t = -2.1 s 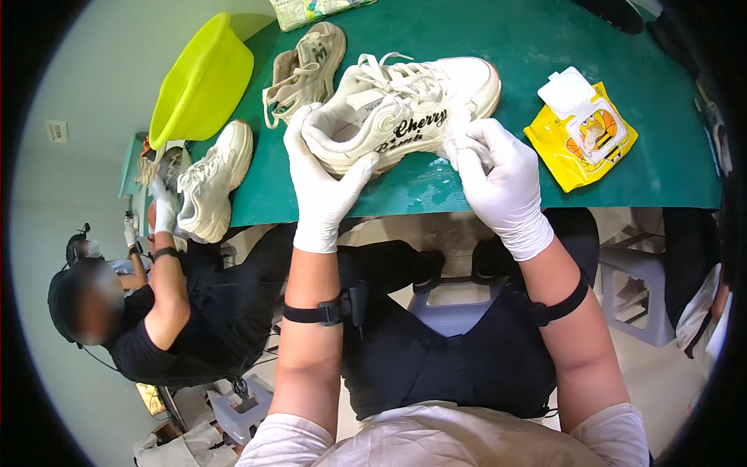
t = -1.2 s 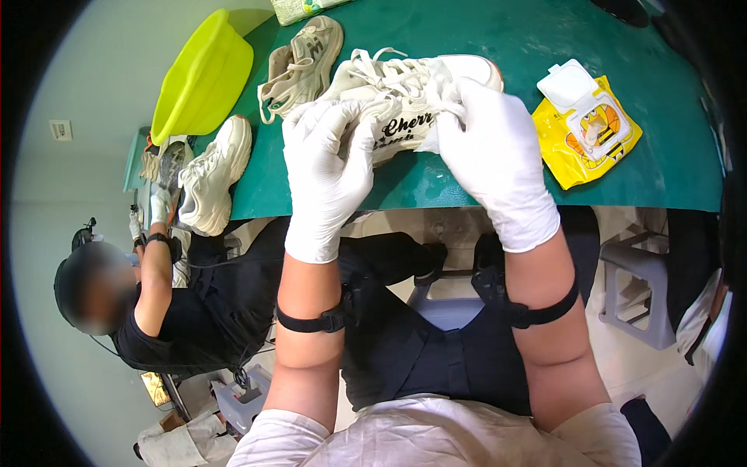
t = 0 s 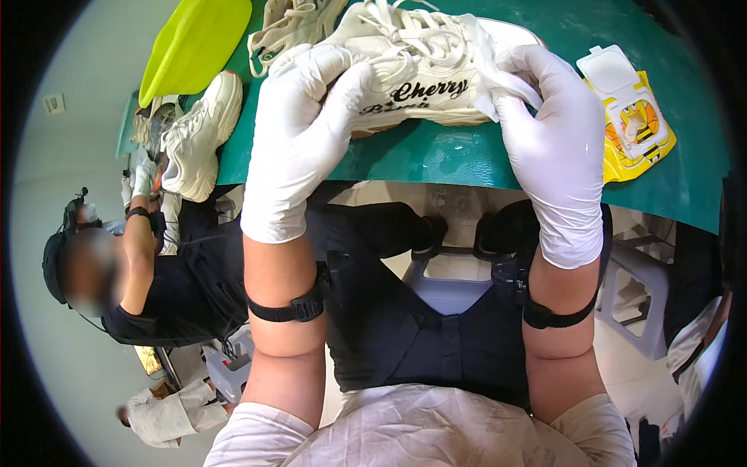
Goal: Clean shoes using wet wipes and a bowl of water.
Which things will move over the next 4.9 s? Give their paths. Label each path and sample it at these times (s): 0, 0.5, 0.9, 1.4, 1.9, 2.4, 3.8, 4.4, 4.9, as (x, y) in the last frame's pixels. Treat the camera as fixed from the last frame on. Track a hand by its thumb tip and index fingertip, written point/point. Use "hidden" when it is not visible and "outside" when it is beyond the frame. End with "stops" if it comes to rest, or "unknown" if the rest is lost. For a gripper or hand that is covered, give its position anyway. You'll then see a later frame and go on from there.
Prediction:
white sneaker with black lettering: (420, 68) (416, 75) (423, 76) (414, 67) (415, 57) (410, 51) stops
white wet wipe: (490, 72) (484, 79) (521, 67) (493, 95) (446, 77) (515, 67) (506, 68) (495, 73) (452, 97)
left hand: (371, 71)/(368, 69) (365, 61)/(362, 54) (382, 64)/(376, 55) (336, 60)/(300, 20) (397, 106)/(320, 47) (379, 91)/(317, 47) (388, 91)/(337, 45) stops
right hand: (510, 85)/(509, 71) (496, 91)/(493, 68) (532, 88)/(529, 59) (510, 95)/(504, 75) (442, 105)/(437, 91) (513, 83)/(510, 75) (508, 56)/(503, 55) (500, 65)/(489, 62) (453, 88)/(449, 82)

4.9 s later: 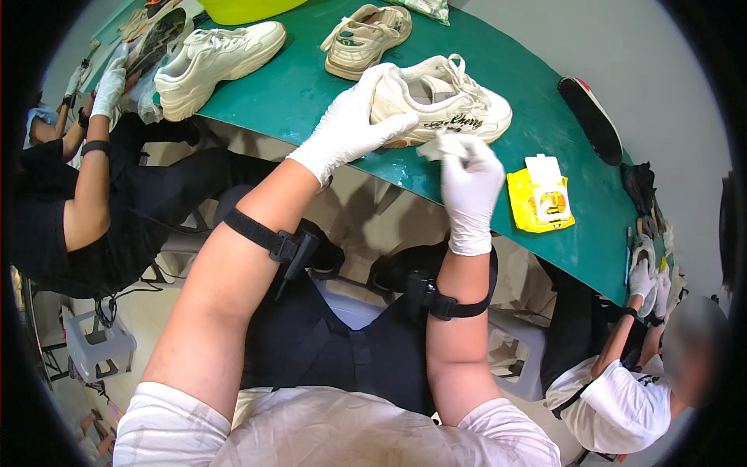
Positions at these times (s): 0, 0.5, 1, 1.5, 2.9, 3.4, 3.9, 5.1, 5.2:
white sneaker with black lettering: (440, 106) (446, 107) (448, 103) (455, 69) (465, 115) (446, 106) (455, 107) (449, 123) (445, 120)
white wet wipe: (441, 147) (391, 158) (507, 172) (507, 175) (499, 174) (499, 175) (501, 176) (510, 168) (505, 168)
left hand: (412, 122)/(392, 67) (418, 129)/(397, 69) (425, 137)/(404, 74) (397, 56)/(427, 67) (439, 145)/(472, 87) (446, 105)/(423, 88) (472, 183)/(437, 92) (395, 68)/(435, 51) (407, 59)/(426, 36)
right hand: (446, 142)/(444, 137) (390, 160)/(387, 156) (510, 178)/(506, 166) (506, 180)/(508, 176) (500, 176)/(502, 173) (500, 177)/(500, 176) (500, 179)/(501, 176) (506, 178)/(510, 175) (498, 179)/(502, 178)

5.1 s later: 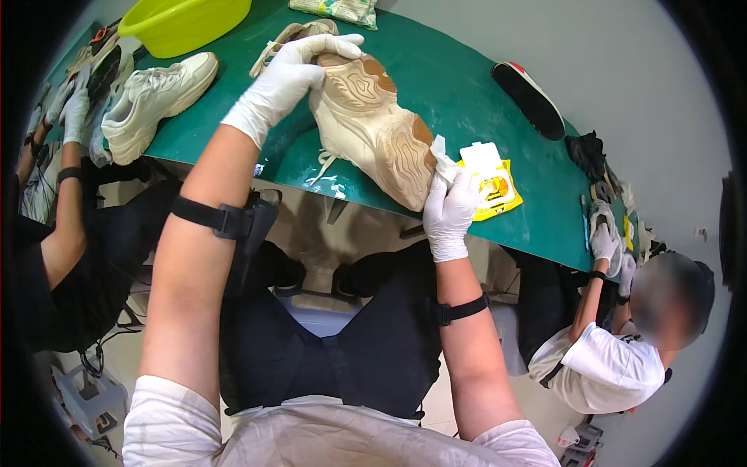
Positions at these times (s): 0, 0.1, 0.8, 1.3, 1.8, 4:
white sneaker with black lettering: (373, 128) (371, 125) (371, 133) (374, 138) (377, 142) (383, 140)
white wet wipe: (444, 160) (438, 161) (429, 181) (431, 61) (379, 61) (339, 298)
left hand: (315, 84)/(353, 60) (327, 73)/(345, 46) (373, 109)/(342, 51) unknown
right hand: (440, 170)/(445, 166) (433, 173)/(437, 171) (434, 180)/(434, 173) (439, 52)/(438, 44) (388, 89)/(374, 70) (365, 291)/(346, 274)

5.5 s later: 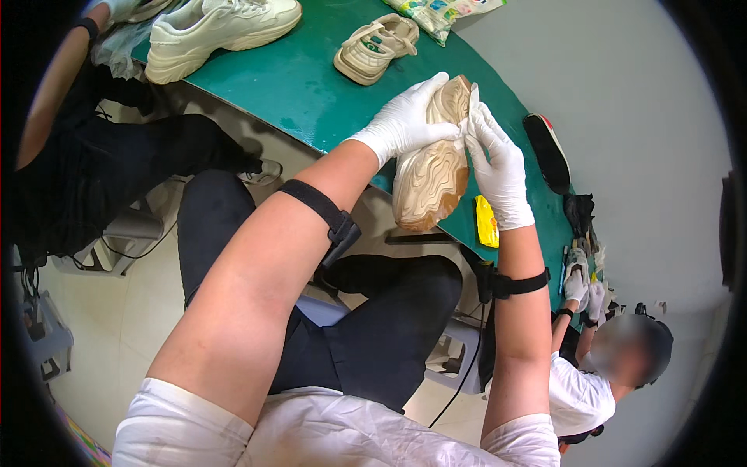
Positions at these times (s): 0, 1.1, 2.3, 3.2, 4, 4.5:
white sneaker with black lettering: (434, 154) (425, 155) stops
white wet wipe: (472, 107) (451, 120) (469, 184) (466, 98) (449, 195) (384, 239)
left hand: (454, 132)/(441, 75) (443, 134)/(434, 78) (437, 129)/(433, 74) (440, 135)/(436, 83) (442, 135)/(437, 81) (442, 128)/(434, 76)
right hand: (469, 133)/(470, 109) (449, 119)/(448, 133) (481, 196)/(467, 200) (471, 105)/(468, 104) (441, 203)/(432, 200) (397, 250)/(398, 256)

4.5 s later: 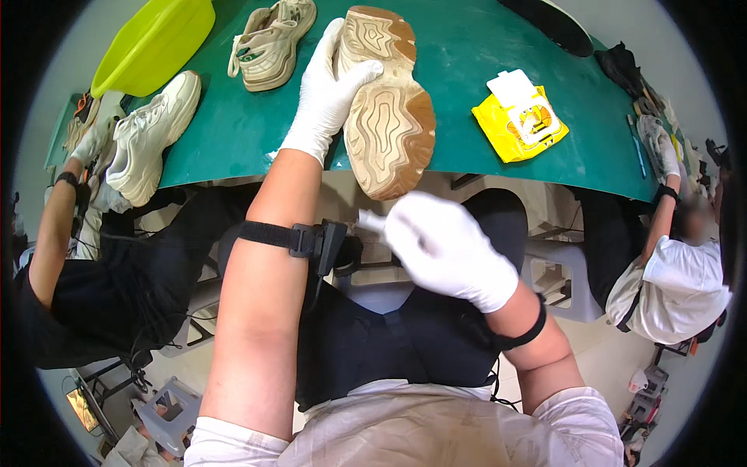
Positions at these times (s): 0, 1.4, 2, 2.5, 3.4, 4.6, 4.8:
white wet wipe: (372, 222) (420, 131) (436, 144) (422, 194) (424, 167) (407, 177) (403, 187)
right hand: (391, 226)/(399, 230) (423, 152)/(426, 145) (438, 151)/(443, 150) (431, 201)/(432, 196) (424, 185)/(428, 181) (407, 195)/(407, 188) (410, 192)/(408, 192)

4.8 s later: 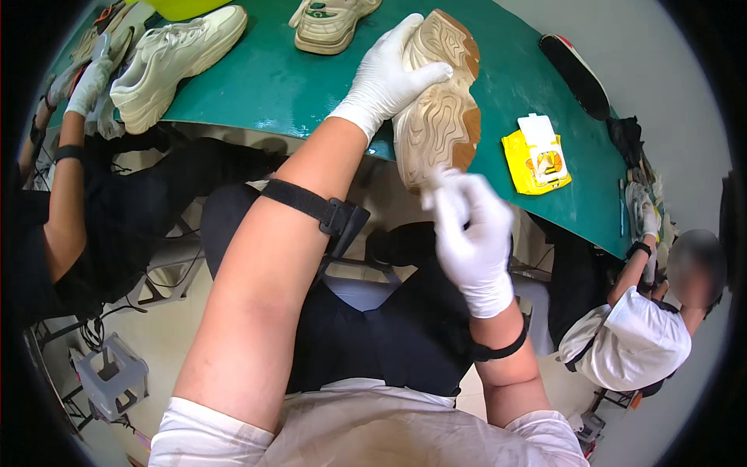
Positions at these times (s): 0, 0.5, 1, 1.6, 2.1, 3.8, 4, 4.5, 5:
white wet wipe: (434, 188) (437, 122) (432, 105) (474, 83) (428, 172) (486, 154) (467, 88) (466, 125) (475, 162)
right hand: (440, 194)/(438, 194) (435, 146)/(437, 135) (433, 111)/(437, 108) (467, 100)/(472, 93) (424, 189)/(422, 187) (472, 153)/(480, 154) (470, 93)/(477, 100) (465, 131)/(469, 137) (472, 165)/(480, 173)

